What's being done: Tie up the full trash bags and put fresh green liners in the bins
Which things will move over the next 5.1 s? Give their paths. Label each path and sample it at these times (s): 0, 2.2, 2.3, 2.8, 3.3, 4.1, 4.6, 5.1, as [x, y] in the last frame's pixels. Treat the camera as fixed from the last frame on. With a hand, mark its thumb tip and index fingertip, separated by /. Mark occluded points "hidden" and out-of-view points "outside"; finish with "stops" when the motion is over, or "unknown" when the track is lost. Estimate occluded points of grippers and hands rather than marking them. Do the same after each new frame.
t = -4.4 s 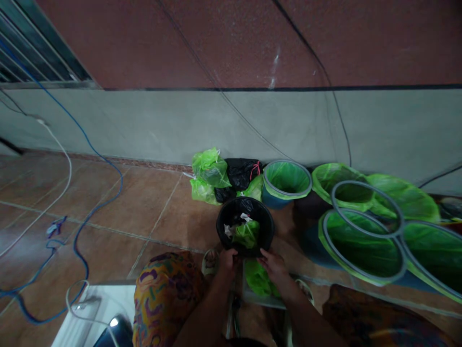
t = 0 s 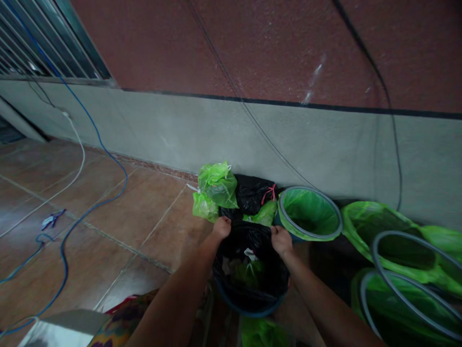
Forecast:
black trash bag with red drawstring: [250, 260] [249, 268] [250, 266] [250, 268] [247, 266] [245, 264] [248, 269] [249, 267]
left hand: [228, 222]/[231, 226] [222, 284]/[224, 287] [218, 277]/[222, 277] unknown
right hand: [273, 228]/[269, 234] [273, 292]/[273, 290] [277, 287]/[278, 284] [248, 295]/[250, 301] [290, 271]/[286, 278] [283, 261]/[292, 262] [288, 279]/[284, 284] [288, 261]/[299, 261]

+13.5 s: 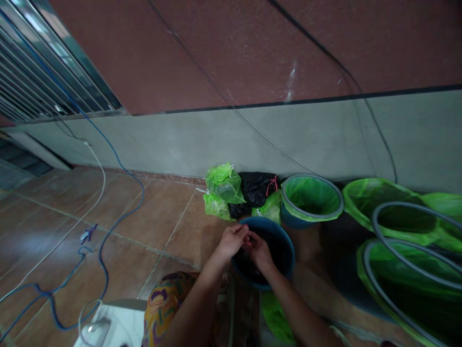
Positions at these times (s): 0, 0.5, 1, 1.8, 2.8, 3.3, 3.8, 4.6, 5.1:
left hand: [249, 227]/[250, 236] [243, 231]/[246, 240] [243, 228]/[245, 235] [250, 229]/[251, 237] [261, 239]/[262, 244] [268, 250]/[272, 252] [266, 243]/[270, 254] [268, 239]/[270, 244] [266, 249]/[270, 250]

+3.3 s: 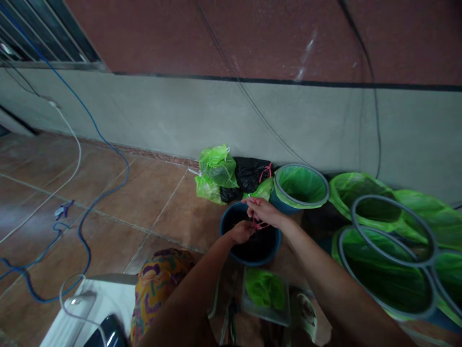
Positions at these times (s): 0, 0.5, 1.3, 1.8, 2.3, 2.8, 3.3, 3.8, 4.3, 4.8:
left hand: [257, 232]/[260, 233] [256, 225]/[258, 236] [258, 222]/[259, 226] [255, 231]/[259, 232] [257, 227]/[257, 225] [254, 225]/[253, 230] [255, 224]/[254, 228] [253, 225]/[253, 229] [250, 225]/[248, 229] [254, 224]/[250, 230]
right hand: [246, 202]/[241, 206] [251, 211]/[253, 202] [260, 236]/[256, 244] [265, 224]/[259, 221] [256, 225]/[252, 224] [257, 224]/[256, 226] [261, 222]/[260, 217] [267, 222]/[264, 218] [268, 227]/[268, 234] [268, 226]/[268, 234]

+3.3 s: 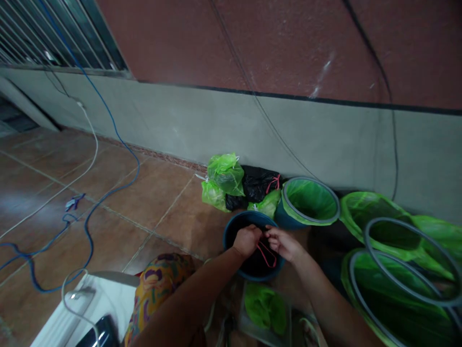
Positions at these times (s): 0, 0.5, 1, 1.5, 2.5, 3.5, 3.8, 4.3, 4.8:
left hand: [261, 235]/[259, 239] [259, 236]/[258, 240] [256, 236]/[253, 240] [260, 236]/[256, 242] [261, 234]/[260, 238] [254, 231]/[261, 227] [256, 233]/[260, 235] stops
right hand: [267, 234]/[266, 229] [273, 235]/[271, 230] [274, 240]/[274, 247] [274, 239]/[273, 247] [264, 235]/[256, 233] [261, 234]/[252, 234] [259, 235]/[258, 239] [260, 237]/[259, 241] [260, 236]/[258, 238]

